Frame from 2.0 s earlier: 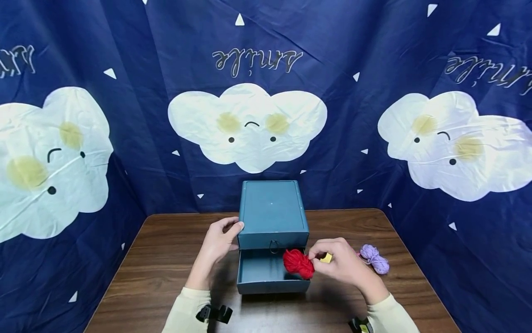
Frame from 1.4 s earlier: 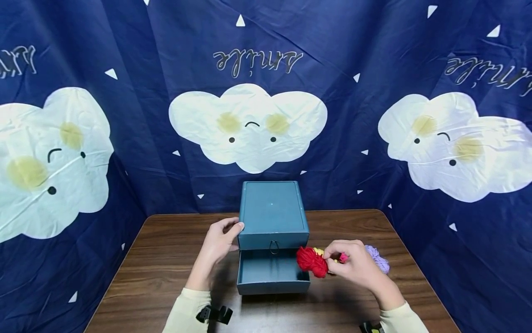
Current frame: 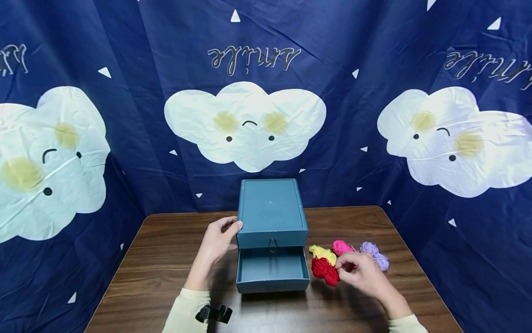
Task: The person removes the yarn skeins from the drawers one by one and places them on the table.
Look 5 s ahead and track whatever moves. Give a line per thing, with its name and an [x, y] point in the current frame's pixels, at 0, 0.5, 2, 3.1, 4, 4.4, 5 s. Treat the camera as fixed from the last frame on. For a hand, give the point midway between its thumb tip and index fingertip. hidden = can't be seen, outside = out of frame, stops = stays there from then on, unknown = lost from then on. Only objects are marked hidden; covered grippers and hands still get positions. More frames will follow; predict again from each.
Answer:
right hand: [333, 273] [330, 278] [329, 278] [318, 277] [307, 284] [302, 289] [295, 295]

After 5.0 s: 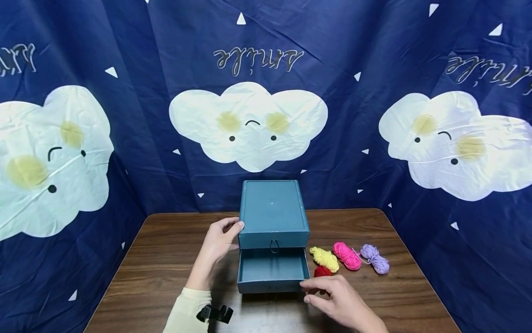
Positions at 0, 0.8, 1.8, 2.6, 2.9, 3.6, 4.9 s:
teal drawer: [274, 273] [274, 273] [274, 273] [274, 273] [273, 271] [273, 269] [272, 258]
right hand: [296, 294] [284, 300] [273, 298] [267, 302] [266, 302] [263, 297] [261, 277]

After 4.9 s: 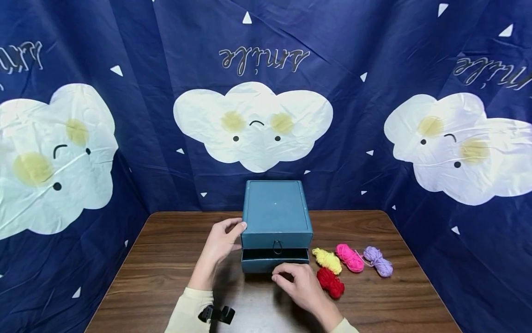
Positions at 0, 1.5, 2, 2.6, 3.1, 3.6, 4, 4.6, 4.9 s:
right hand: [264, 278] [267, 265] [273, 266] [272, 270] [269, 273] [267, 275] [266, 279] stops

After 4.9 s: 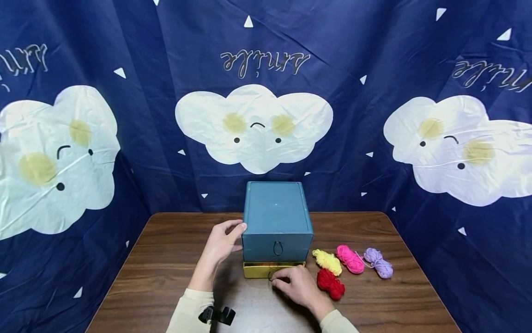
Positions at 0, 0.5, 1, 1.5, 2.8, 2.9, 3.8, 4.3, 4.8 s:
yellow drawer: [274, 269] [274, 272] [274, 275] [274, 280] stops
right hand: [264, 282] [265, 286] [266, 294] [266, 303] [278, 296] [280, 291] [276, 277] [275, 278] [272, 285]

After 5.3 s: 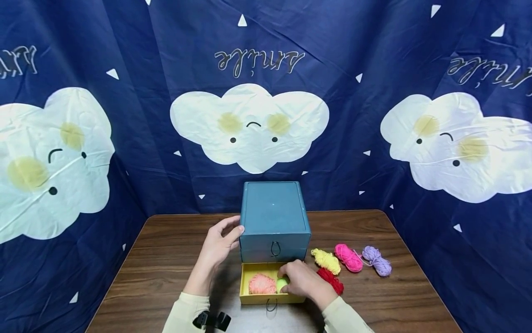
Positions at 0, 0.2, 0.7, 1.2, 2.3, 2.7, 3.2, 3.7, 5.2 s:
light green yarn ball: [284, 284] [284, 284] [285, 283] [289, 280] [311, 276] [326, 275] [341, 277] [350, 280] [353, 280]
right hand: [272, 288] [272, 289] [273, 288] [276, 281] [299, 273] [315, 270] [332, 272] [340, 275] [340, 272]

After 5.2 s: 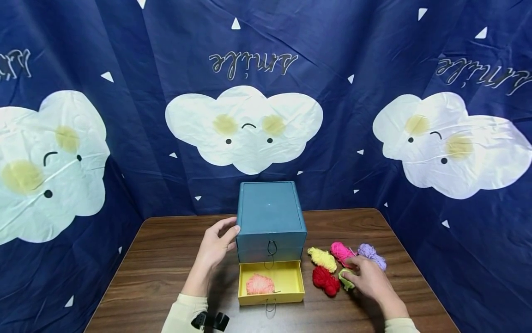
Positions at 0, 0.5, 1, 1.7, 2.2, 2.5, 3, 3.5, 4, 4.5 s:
right hand: [336, 270] [321, 266] [307, 268] [284, 275] [273, 278] [267, 280] [259, 284] [257, 287] stops

